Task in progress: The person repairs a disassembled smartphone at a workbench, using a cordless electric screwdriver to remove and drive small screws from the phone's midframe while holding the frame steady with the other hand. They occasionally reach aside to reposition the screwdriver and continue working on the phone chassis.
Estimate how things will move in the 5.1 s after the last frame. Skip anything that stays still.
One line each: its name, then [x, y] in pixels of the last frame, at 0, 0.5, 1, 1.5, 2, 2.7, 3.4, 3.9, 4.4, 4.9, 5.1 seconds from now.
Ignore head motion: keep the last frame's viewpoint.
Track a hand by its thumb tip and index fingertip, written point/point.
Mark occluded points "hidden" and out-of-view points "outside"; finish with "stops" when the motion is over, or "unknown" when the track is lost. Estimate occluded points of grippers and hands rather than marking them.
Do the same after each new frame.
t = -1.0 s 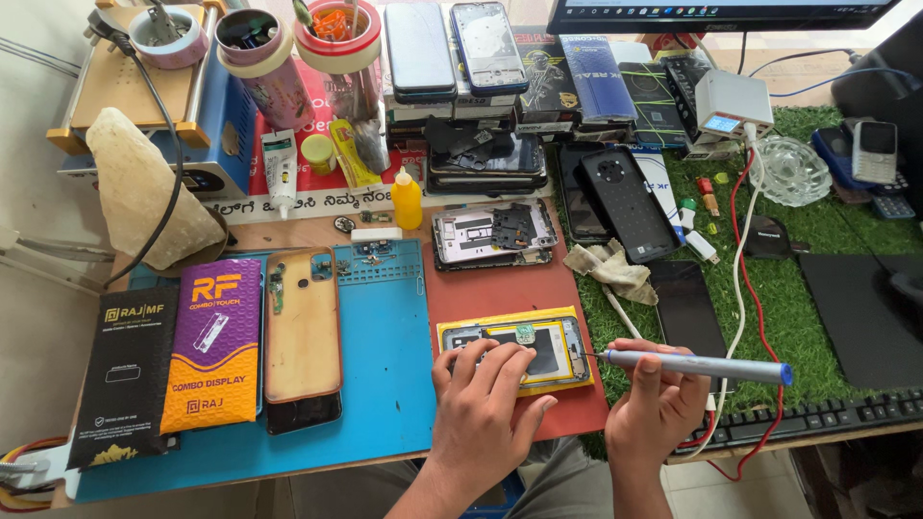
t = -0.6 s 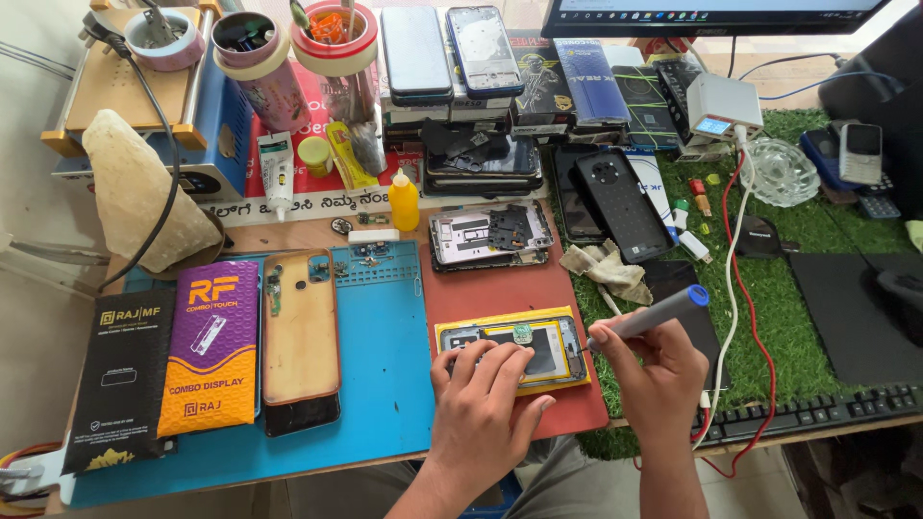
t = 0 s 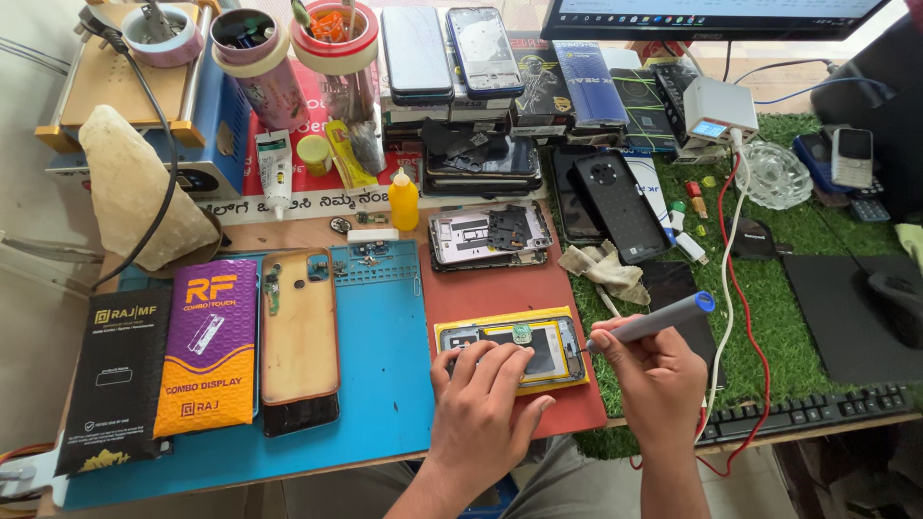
silver electric screwdriver with blue cap: [653, 321] [645, 321] [700, 310] [785, 303] [752, 199] [739, 208] [720, 239] [609, 307] stops
left hand: [545, 402]/[526, 352] [546, 401]/[527, 352] [546, 401]/[527, 352] [544, 400]/[524, 352] [544, 400]/[524, 352] [527, 382]/[473, 330] [500, 377]/[450, 322] [504, 370]/[493, 340] [502, 368]/[502, 351] stops
right hand: [603, 336]/[609, 324] [597, 337]/[605, 326] [655, 323]/[650, 304] [768, 276]/[744, 276] [735, 196]/[716, 196] [693, 197]/[718, 198] [689, 231]/[693, 228] [589, 313]/[593, 272] [581, 317]/[590, 274] stops

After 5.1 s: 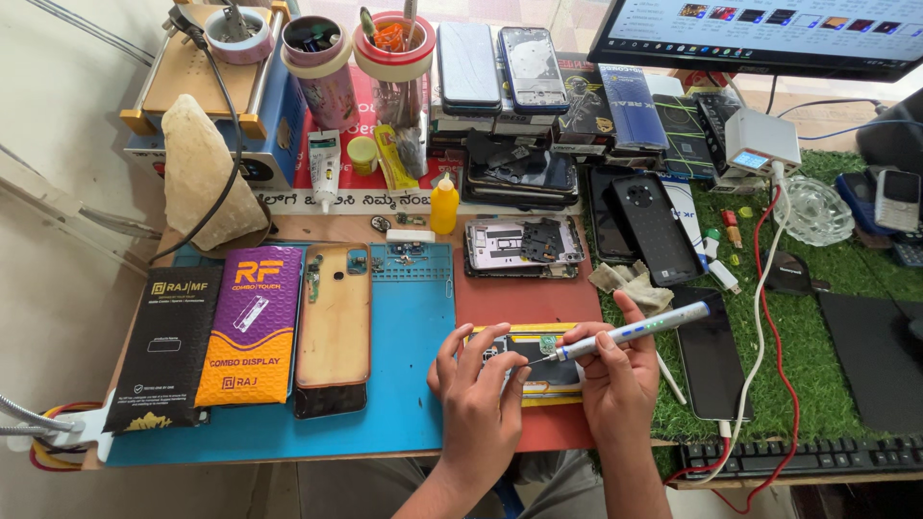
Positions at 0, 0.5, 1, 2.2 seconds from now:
silver electric screwdriver with blue cap: [632, 332] [632, 332] [634, 335] [678, 442]
left hand: [521, 375]/[520, 364] [521, 375]/[519, 365] [521, 376]/[519, 366] [560, 414]/[565, 409]
right hand: [605, 338]/[616, 293] [604, 339]/[616, 295] [603, 341]/[618, 298] [635, 436]/[677, 403]

